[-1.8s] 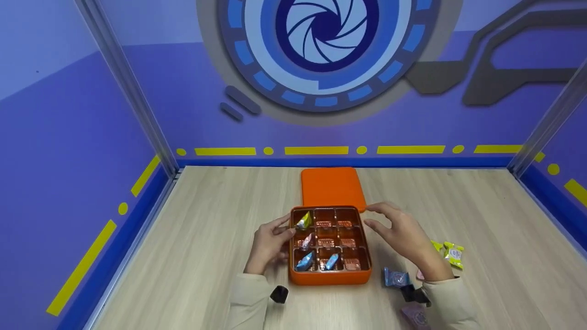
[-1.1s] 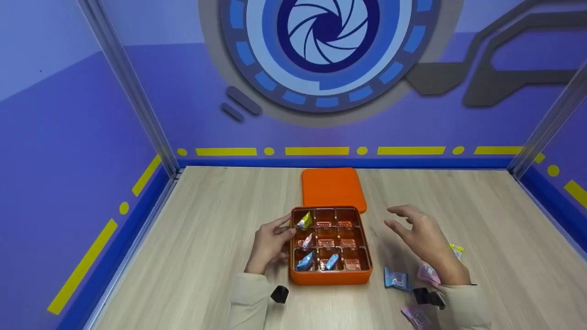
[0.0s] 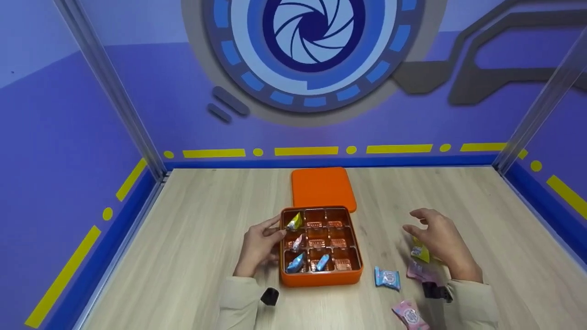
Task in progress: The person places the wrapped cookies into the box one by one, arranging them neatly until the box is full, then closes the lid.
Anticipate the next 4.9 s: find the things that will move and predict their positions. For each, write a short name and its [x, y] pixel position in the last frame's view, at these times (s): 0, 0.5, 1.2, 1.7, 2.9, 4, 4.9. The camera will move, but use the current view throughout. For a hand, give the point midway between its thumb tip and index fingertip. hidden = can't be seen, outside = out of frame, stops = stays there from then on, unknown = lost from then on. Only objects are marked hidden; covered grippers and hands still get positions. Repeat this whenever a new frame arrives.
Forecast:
yellow wrapped cookie: [420, 251] [420, 251] [420, 248] [416, 240] [415, 232] [402, 229] [371, 213]
right hand: [410, 225] [414, 234] [416, 244] [414, 246] [415, 237] [404, 233] [374, 218]

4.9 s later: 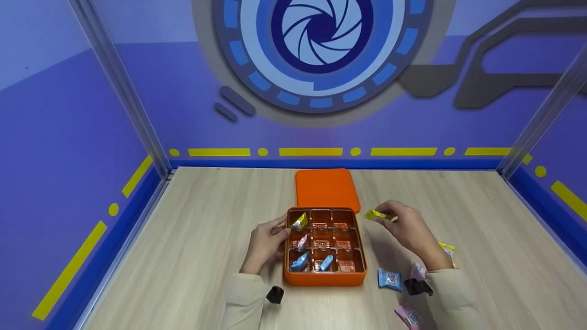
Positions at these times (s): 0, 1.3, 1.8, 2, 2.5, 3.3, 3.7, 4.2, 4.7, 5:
yellow wrapped cookie: [377, 215] [344, 211] [334, 212] [331, 212] [324, 214] [320, 218] [320, 219] stops
right hand: [378, 220] [345, 216] [337, 215] [334, 215] [327, 216] [323, 220] stops

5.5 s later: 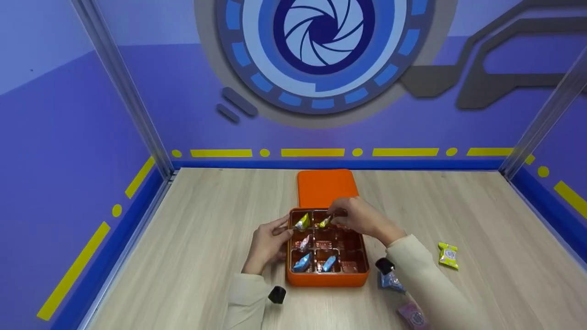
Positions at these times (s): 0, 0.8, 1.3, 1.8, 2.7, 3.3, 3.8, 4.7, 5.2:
right hand: [333, 221] [347, 223] [366, 224] [389, 228] [420, 238] [438, 247] [442, 254] [446, 253] [450, 252]

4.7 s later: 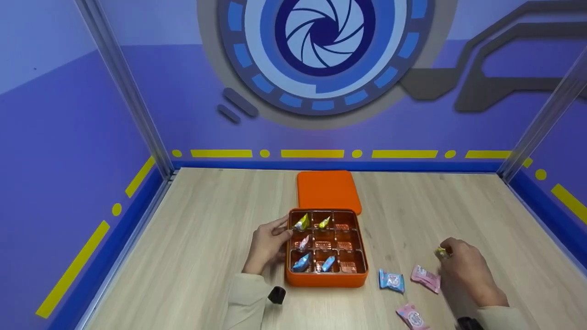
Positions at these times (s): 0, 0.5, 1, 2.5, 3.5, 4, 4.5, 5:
yellow wrapped cookie: [442, 251] [446, 250] [444, 248] [409, 228] [382, 220] [370, 219] [360, 220] [354, 219]
right hand: [444, 255] [448, 254] [448, 253] [412, 231] [386, 224] [374, 225] [362, 224] [355, 224]

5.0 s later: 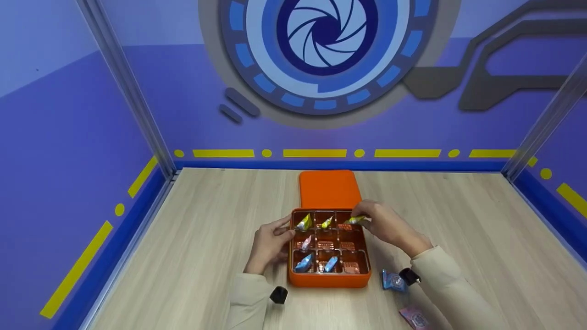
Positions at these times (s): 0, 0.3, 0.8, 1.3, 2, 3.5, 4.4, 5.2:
right hand: [358, 224] [356, 223] [353, 223] [352, 224] [351, 226] [371, 241] [388, 249] [409, 263]

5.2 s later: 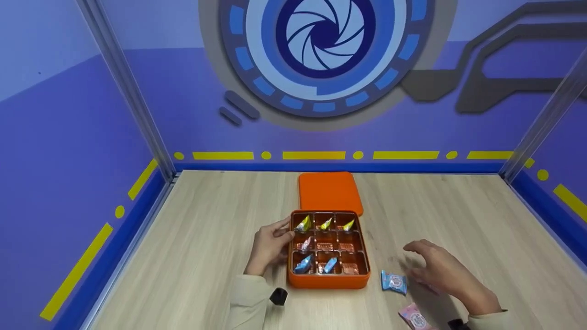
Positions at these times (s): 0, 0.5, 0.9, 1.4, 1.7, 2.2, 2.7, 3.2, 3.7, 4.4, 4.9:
pink wrapped cookie: [424, 279] [424, 279] [423, 274] [422, 275] [422, 273] [419, 266] [417, 260] [412, 252] [404, 246] [387, 238] [372, 232]
right hand: [408, 264] [421, 275] [425, 280] [421, 279] [420, 279] [417, 270] [413, 263] [409, 255] [405, 250] [387, 243] [372, 238]

